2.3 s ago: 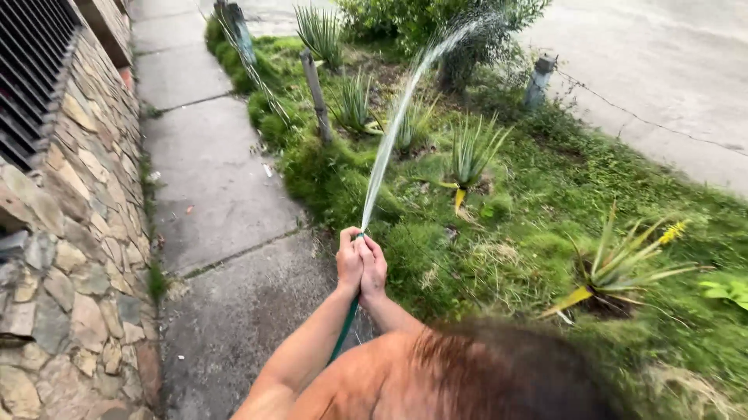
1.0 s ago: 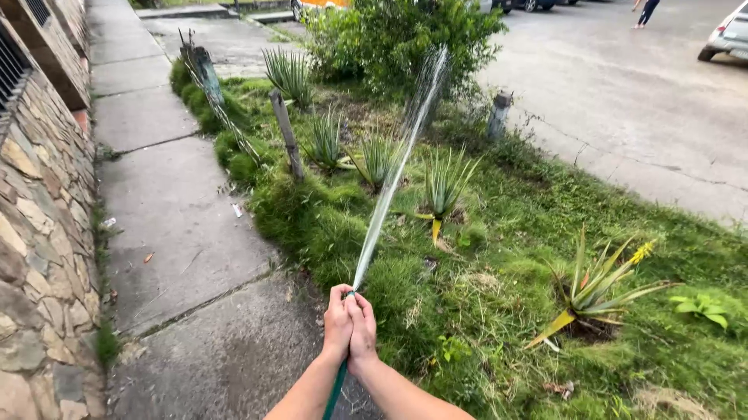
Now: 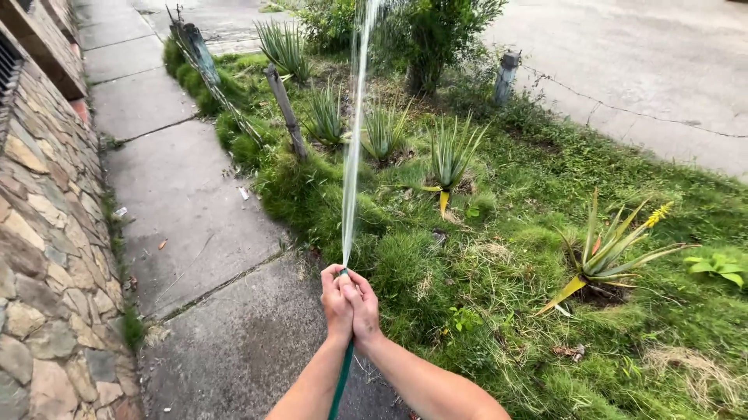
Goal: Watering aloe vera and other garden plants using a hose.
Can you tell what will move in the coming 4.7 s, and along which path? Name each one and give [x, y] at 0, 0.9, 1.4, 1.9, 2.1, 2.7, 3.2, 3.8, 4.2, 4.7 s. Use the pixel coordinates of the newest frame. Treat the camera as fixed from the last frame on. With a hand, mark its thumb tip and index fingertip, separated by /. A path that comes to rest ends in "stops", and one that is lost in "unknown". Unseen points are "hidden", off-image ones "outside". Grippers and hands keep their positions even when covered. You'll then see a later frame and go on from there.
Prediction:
green garden hose: [345, 367] [351, 356] [346, 371] [339, 400] [342, 401] [342, 400] [341, 401] [344, 395] stops
left hand: [344, 276]/[342, 269] [353, 276]/[351, 271] [352, 278]/[351, 271] [355, 280]/[352, 274] [355, 283]/[353, 279] [353, 283]/[352, 278] [356, 284]/[354, 278] [351, 284]/[351, 279] stops

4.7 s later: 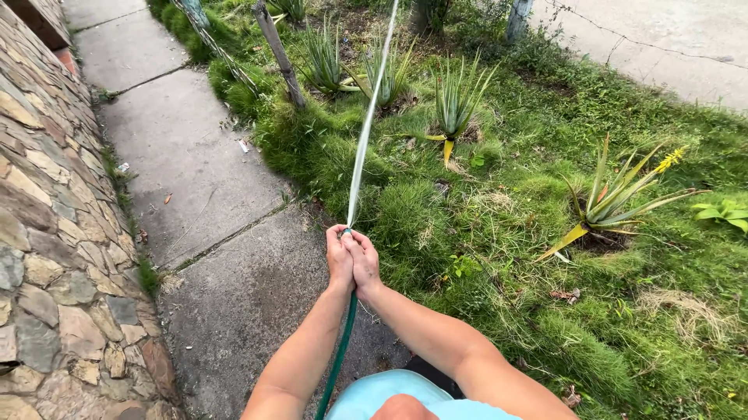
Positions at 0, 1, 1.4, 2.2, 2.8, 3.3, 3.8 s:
left hand: [346, 233]/[346, 230] [342, 232]/[341, 228] [343, 232]/[342, 227] [343, 234]/[343, 231] [324, 235]/[322, 229] [323, 231]/[321, 226] [329, 235]/[326, 230]
right hand: [348, 238]/[346, 231] [344, 241]/[343, 231] [345, 243]/[345, 231] [345, 243]/[344, 234] [341, 251]/[336, 262] [340, 253]/[330, 265] [348, 250]/[334, 274]

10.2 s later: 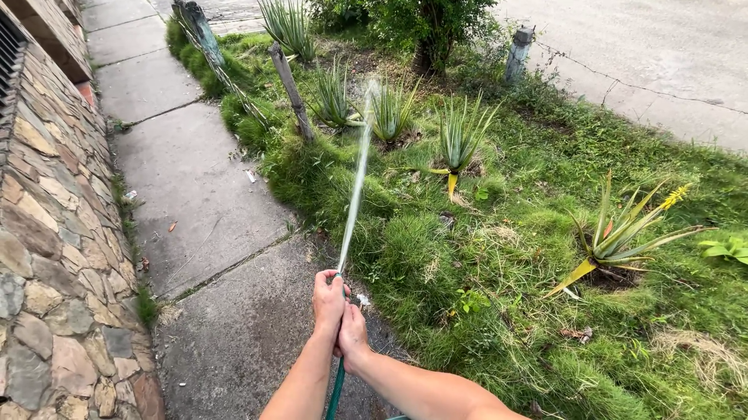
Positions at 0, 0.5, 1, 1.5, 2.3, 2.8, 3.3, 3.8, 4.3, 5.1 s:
left hand: [338, 280]/[337, 274] [338, 278]/[337, 275] [338, 281]/[338, 279] [337, 281]/[336, 278] [338, 283]/[337, 279] [338, 286]/[337, 282] [340, 285]/[339, 281] [338, 285]/[337, 281] [346, 285]/[345, 281] [349, 285]/[357, 293]

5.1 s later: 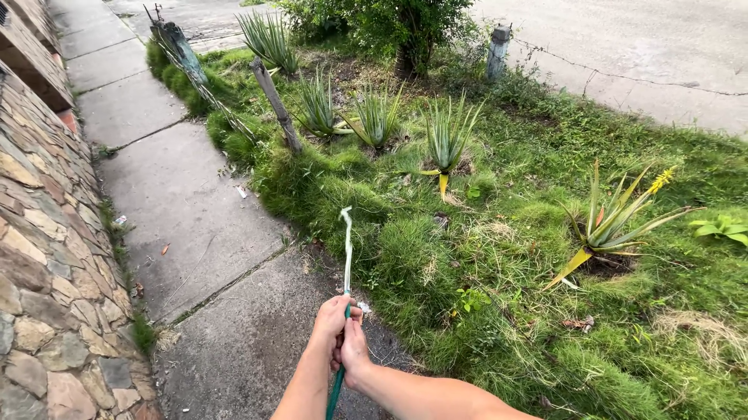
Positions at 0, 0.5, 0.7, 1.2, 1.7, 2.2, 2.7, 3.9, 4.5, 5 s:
green garden hose: [339, 378] [334, 363] [343, 298] [336, 363] [334, 368] [339, 292] [341, 293] [344, 393] stops
left hand: [346, 295]/[354, 302] [338, 296]/[338, 296] [342, 298]/[341, 291] [339, 296]/[340, 284] [335, 291]/[336, 282] [336, 293]/[334, 284] [341, 297]/[339, 285] [335, 302]/[333, 294] [348, 300]/[348, 291] [349, 300]/[349, 291]
right hand: [350, 317]/[338, 325] [336, 337]/[323, 351] [342, 336]/[328, 349] [341, 330]/[331, 340] [347, 318]/[343, 307] [352, 325]/[327, 334] [362, 326]/[334, 331] [352, 326]/[334, 337] [361, 327]/[342, 331] [362, 329]/[347, 330]

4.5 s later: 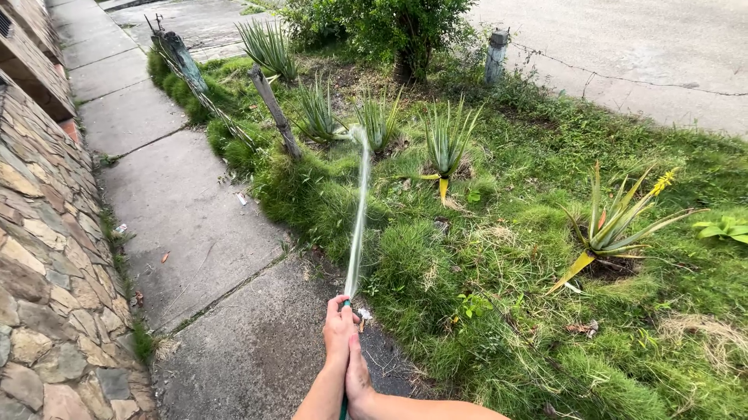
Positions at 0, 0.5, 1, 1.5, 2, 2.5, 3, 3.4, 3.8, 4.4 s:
green garden hose: [345, 402] [346, 406] [346, 407] [347, 409] [349, 407] [351, 409] [351, 410] [350, 413] [354, 412] outside

